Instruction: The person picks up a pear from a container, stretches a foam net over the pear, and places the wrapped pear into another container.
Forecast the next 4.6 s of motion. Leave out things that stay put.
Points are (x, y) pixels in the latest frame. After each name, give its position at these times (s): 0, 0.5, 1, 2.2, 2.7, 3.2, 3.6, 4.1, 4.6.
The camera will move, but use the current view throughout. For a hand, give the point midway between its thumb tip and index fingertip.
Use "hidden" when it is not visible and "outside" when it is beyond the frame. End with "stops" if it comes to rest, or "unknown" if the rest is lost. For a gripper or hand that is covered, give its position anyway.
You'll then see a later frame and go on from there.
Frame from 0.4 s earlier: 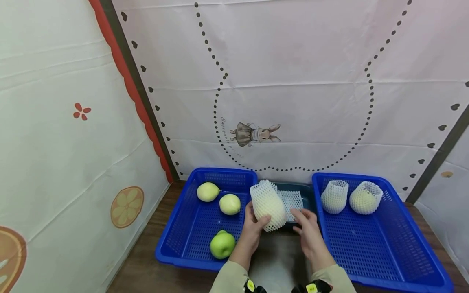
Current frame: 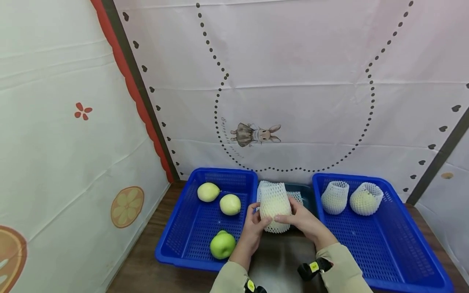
pear wrapped in white foam net: (276, 208) (328, 191) (341, 220) stops
pale yellow pear: (230, 204) (230, 204) (230, 204) (230, 204) (230, 204) (230, 204) (233, 206) (232, 213) (237, 195)
left hand: (257, 209) (255, 204) (252, 203) (254, 203) (259, 208) (235, 184) (226, 206) (227, 212) (231, 194)
right hand: (268, 203) (319, 190) (336, 217) (339, 212) (309, 215) stops

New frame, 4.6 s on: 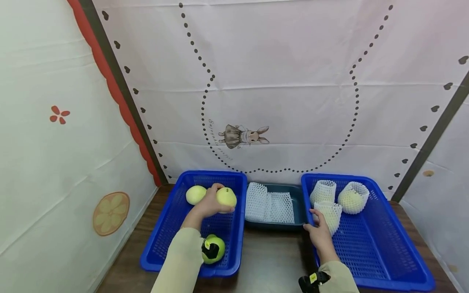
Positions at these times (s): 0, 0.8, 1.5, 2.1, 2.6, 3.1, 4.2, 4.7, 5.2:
pale yellow pear: (226, 198) (244, 202) (267, 214) (277, 236) (278, 243) (279, 245) (277, 251) stops
white foam net sleeve: (256, 200) (256, 200) (256, 200) (256, 200) (256, 200) (256, 200) (256, 200) (255, 201) (268, 191)
left hand: (220, 196) (237, 197) (259, 210) (269, 232) (270, 240) (270, 243) (233, 225) (233, 226) (232, 219)
right hand: (298, 215) (298, 215) (298, 215) (298, 215) (298, 215) (298, 215) (282, 190) (249, 200) (264, 189)

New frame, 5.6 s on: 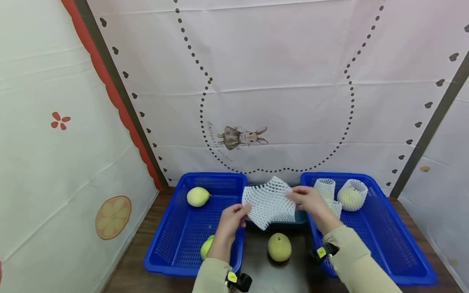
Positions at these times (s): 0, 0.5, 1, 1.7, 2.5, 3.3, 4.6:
pale yellow pear: (279, 247) (279, 247) (279, 247) (278, 245) (274, 230) (269, 227) (265, 216)
white foam net sleeve: (269, 203) (261, 202) (240, 204) (237, 205) (237, 205) (243, 204) (252, 198)
left hand: (242, 206) (248, 198) (229, 197) (225, 198) (225, 199) (237, 202) (245, 205)
right hand: (273, 194) (262, 194) (264, 204) (266, 239) (264, 228) (262, 221) (263, 209)

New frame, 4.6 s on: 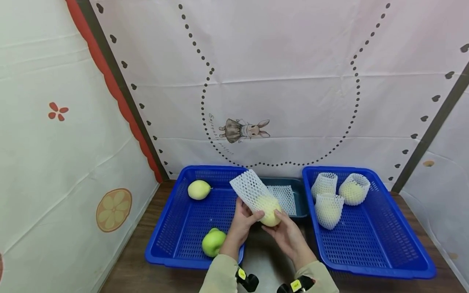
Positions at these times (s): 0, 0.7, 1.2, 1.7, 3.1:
pale yellow pear: (268, 211) (267, 207) (262, 202) (261, 200) (347, 178)
white foam net sleeve: (254, 193) (262, 195) (258, 195) (259, 194) (352, 174)
right hand: (265, 204) (264, 201) (263, 202) (264, 201) (337, 177)

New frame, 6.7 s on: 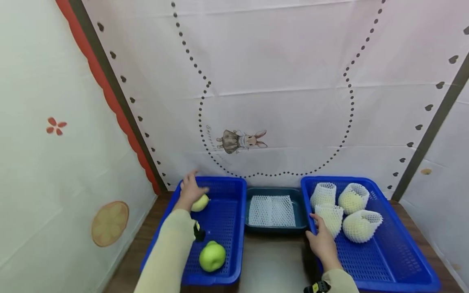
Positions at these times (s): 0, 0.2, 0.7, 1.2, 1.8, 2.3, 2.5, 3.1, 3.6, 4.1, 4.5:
pale yellow pear: (199, 203) (200, 201) (205, 213) (211, 200) (229, 192) (247, 198) (257, 203) (276, 224) (279, 242) (281, 246) (278, 249)

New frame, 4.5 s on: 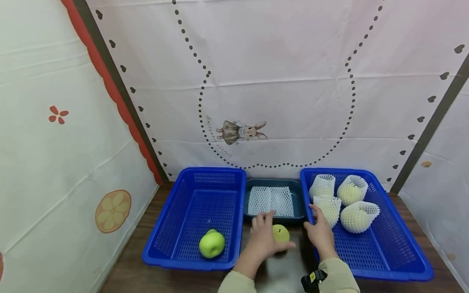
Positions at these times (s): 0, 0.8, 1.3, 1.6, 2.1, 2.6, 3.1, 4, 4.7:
white foam net sleeve: (260, 200) (260, 200) (260, 200) (252, 199) (265, 188) (266, 208) (256, 207) (237, 205) (237, 205)
left hand: (269, 222) (230, 228) (230, 229) (231, 230) (232, 217) (244, 207) (245, 200) (225, 198) (225, 199)
right hand: (299, 212) (296, 206) (260, 187) (252, 200) (267, 184) (269, 201) (263, 199) (271, 229) (269, 237)

